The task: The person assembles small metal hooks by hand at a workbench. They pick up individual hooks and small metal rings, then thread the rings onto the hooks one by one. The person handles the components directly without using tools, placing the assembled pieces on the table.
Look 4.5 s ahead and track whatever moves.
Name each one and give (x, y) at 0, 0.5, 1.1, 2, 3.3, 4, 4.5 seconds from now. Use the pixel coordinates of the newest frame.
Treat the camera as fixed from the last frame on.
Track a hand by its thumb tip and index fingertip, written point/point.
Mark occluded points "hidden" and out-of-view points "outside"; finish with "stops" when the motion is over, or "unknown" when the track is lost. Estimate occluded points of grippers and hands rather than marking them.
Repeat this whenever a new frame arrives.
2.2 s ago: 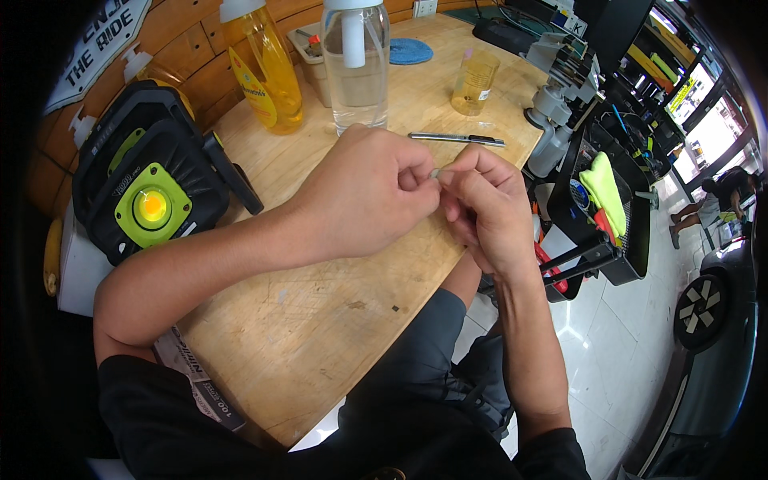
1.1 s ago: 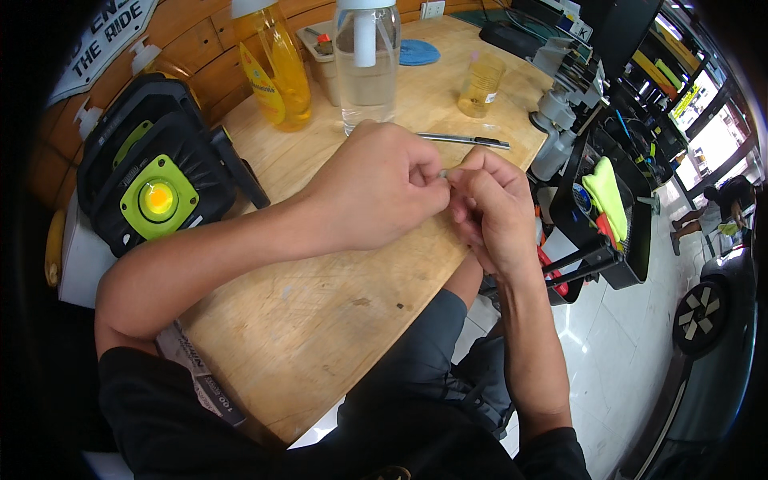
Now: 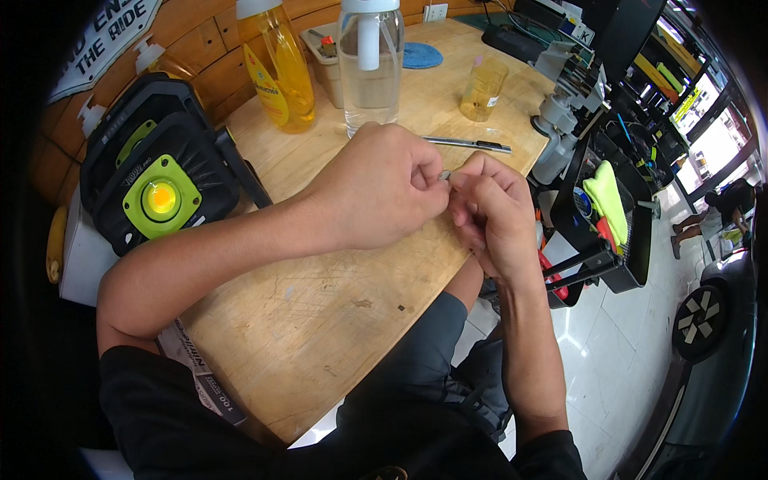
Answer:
left hand: (436, 191)/(422, 201) (438, 193)/(423, 199) (435, 172)/(436, 166) (434, 170)/(426, 170) (443, 175)/(438, 184) (431, 176)/(426, 170) (425, 177)/(424, 170)
right hand: (460, 178)/(461, 188) (460, 178)/(456, 184) (462, 166)/(452, 178) (465, 168)/(452, 172) (463, 176)/(456, 177) (458, 169)/(446, 171) (449, 174)/(443, 174)

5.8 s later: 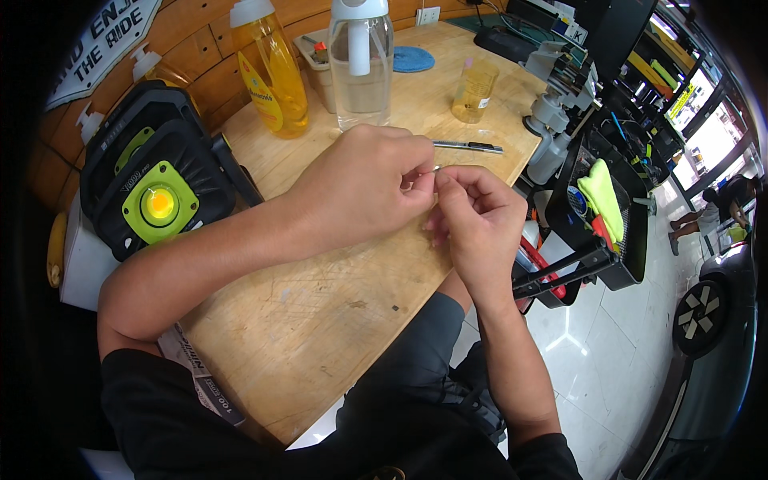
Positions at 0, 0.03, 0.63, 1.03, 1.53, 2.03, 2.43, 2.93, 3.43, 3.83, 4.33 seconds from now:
small curved silver metal piece: (436, 169) (435, 169) (437, 177) (437, 180) (436, 178) (437, 164) (430, 145) (414, 156) (411, 163) (429, 155) (422, 166)
left hand: (420, 180)/(412, 173) (420, 180)/(412, 173) (422, 189)/(418, 181) (426, 195)/(418, 185) (424, 192)/(415, 184) (424, 176)/(416, 172) (420, 138)/(415, 156) (402, 148)/(395, 167) (400, 140)/(384, 159) (402, 157)/(413, 163) (388, 179)/(403, 175)
right hand: (439, 176)/(433, 181) (439, 176)/(432, 181) (442, 178)/(439, 186) (442, 183)/(441, 191) (443, 181)/(440, 189) (446, 179)/(443, 187) (480, 171)/(445, 186) (458, 139)/(458, 192) (421, 152)/(408, 184) (436, 162)/(429, 193) (426, 173)/(429, 205)

